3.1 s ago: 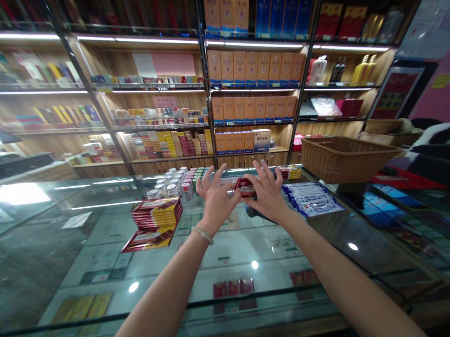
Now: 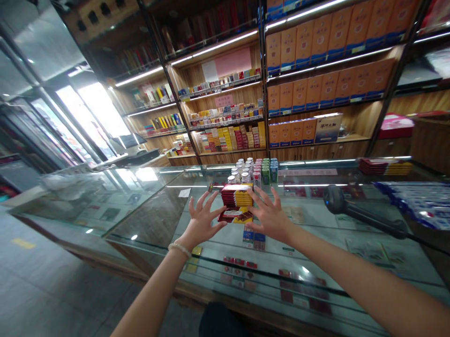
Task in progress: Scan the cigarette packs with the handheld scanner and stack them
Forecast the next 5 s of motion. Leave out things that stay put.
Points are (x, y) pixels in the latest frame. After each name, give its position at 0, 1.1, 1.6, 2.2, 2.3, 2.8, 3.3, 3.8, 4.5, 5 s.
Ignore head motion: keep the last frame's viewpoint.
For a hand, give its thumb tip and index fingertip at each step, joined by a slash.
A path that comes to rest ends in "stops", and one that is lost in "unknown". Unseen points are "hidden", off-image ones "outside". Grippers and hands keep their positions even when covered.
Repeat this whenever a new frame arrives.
red and yellow flat pack: (236, 215) (233, 207) stops
left hand: (225, 221)/(226, 209) (225, 219)/(221, 199) (229, 212)/(227, 190) (281, 186)/(280, 166) (290, 183)/(289, 164) (333, 176)/(327, 155) (363, 167)/(355, 152) (382, 158)/(373, 145) (378, 153)/(363, 140) (375, 161)/(359, 153)
right hand: (245, 222)/(248, 210) (242, 219)/(243, 198) (251, 211)/(248, 188) (305, 197)/(300, 174) (317, 193)/(312, 171) (377, 183)/(373, 162) (411, 172)/(406, 161) (417, 162)/(419, 151) (399, 155)/(404, 143) (397, 156)/(402, 147)

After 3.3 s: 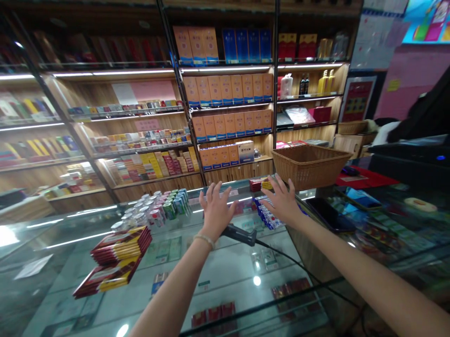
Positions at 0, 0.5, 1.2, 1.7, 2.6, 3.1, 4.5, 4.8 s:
red and yellow flat pack: (261, 181) (261, 181) (261, 181) (261, 181) (260, 182) (260, 181) (228, 169) (213, 181)
left hand: (235, 201)/(231, 189) (250, 190)/(245, 180) (255, 183)/(248, 174) (257, 188)/(250, 182) (256, 185)/(251, 187) (255, 186)/(252, 188) (218, 180)/(215, 174) (200, 193)/(198, 187)
right hand: (262, 200)/(262, 191) (269, 190)/(270, 181) (267, 183)/(269, 174) (267, 183)/(270, 176) (268, 185)/(272, 181) (269, 184)/(271, 184) (244, 174)/(245, 170) (229, 187)/(230, 182)

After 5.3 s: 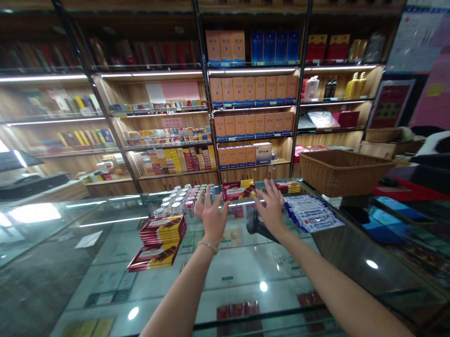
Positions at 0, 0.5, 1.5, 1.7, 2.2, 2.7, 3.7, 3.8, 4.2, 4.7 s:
red and yellow flat pack: (238, 190) (244, 195) (237, 203) (241, 207) (245, 208) (250, 202) (237, 202) stops
left hand: (226, 201)/(224, 196) (231, 207)/(229, 200) (241, 212)/(231, 195) (249, 216)/(238, 197) (253, 221)/(241, 197) (242, 215)/(236, 191) (230, 212)/(226, 196) (230, 213)/(226, 197) (228, 214)/(224, 197) (228, 214)/(222, 197)
right hand: (256, 196)/(254, 192) (257, 196)/(256, 200) (257, 201)/(248, 193) (254, 213)/(249, 191) (254, 214)/(252, 195) (258, 207)/(258, 191) (251, 237)/(259, 212) (252, 237)/(260, 215) (262, 236)/(261, 222) (260, 232)/(255, 217)

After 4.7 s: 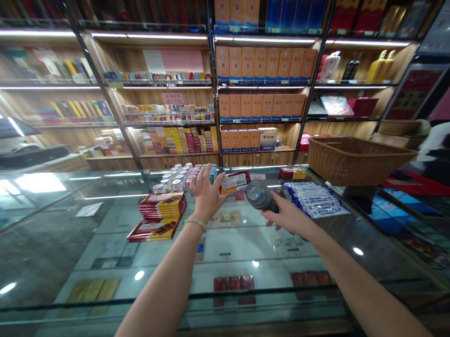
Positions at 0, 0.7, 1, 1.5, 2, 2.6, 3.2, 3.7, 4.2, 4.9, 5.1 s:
red and yellow flat pack: (235, 182) (235, 182) (235, 182) (231, 181) (230, 180) (231, 180) (235, 180) (246, 183) (251, 182) stops
dark gray handheld barcode scanner: (265, 199) (264, 204) (264, 201) (262, 189) (263, 202) (261, 205) (266, 209) stops
left hand: (228, 194)/(223, 176) (227, 193)/(223, 176) (228, 194)/(223, 176) (226, 191)/(219, 174) (225, 189)/(218, 174) (226, 189)/(219, 174) (229, 190)/(222, 174) (239, 193)/(235, 175) (239, 192)/(236, 172) (247, 187)/(246, 180) (255, 191)/(249, 185)
right hand: (262, 213)/(256, 198) (259, 219)/(256, 206) (259, 216)/(260, 200) (262, 199)/(262, 188) (262, 208)/(262, 198) (261, 211)/(261, 199) (256, 211)/(263, 194) (259, 192)/(259, 169) (260, 194)/(263, 173) (256, 194)/(259, 173) (253, 196)/(255, 175)

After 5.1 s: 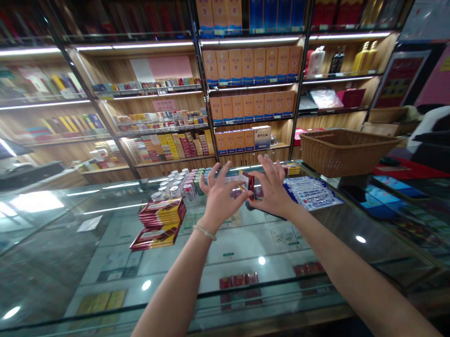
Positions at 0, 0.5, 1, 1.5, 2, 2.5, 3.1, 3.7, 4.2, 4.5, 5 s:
red and yellow flat pack: (247, 184) (245, 187) (244, 183) (247, 181) (244, 183) (217, 190) (156, 221) (147, 246) (150, 246) (149, 248) (151, 240)
left hand: (249, 191)/(243, 185) (243, 188)/(241, 191) (231, 181)/(232, 184) (236, 189)/(228, 168) (230, 194)/(231, 175) (203, 202)/(204, 179) (147, 233)/(147, 207) (140, 257)/(139, 230) (143, 256)/(145, 234) (142, 253)/(144, 238) (141, 251)/(143, 237)
right hand: (249, 195)/(248, 176) (245, 195)/(242, 178) (254, 191)/(254, 173) (257, 188)/(258, 173) (253, 190)/(256, 175) (232, 198)/(234, 178) (182, 225)/(185, 201) (170, 249)/(175, 224) (170, 250)/(176, 227) (169, 250)/(176, 230) (171, 246)/(177, 234)

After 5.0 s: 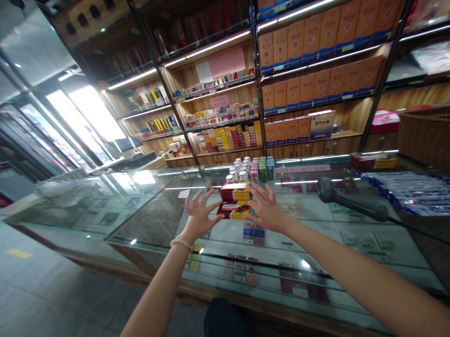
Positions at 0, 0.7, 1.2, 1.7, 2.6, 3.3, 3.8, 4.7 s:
red and yellow flat pack: (374, 158) (374, 158) (374, 158) (374, 158) (374, 158) (374, 158) (374, 158) (365, 148)
left hand: (222, 213)/(221, 203) (226, 215)/(221, 191) (244, 201)/(239, 180) (286, 189)/(282, 168) (331, 172)/(327, 154) (369, 161)/(360, 143) (370, 154)/(362, 139) (358, 157)/(348, 144)
right hand: (245, 215)/(247, 206) (244, 213)/(240, 192) (263, 200)/(259, 179) (306, 186)/(301, 169) (368, 166)/(366, 150) (405, 153)/(403, 139) (398, 152)/(396, 138) (379, 159)/(370, 146)

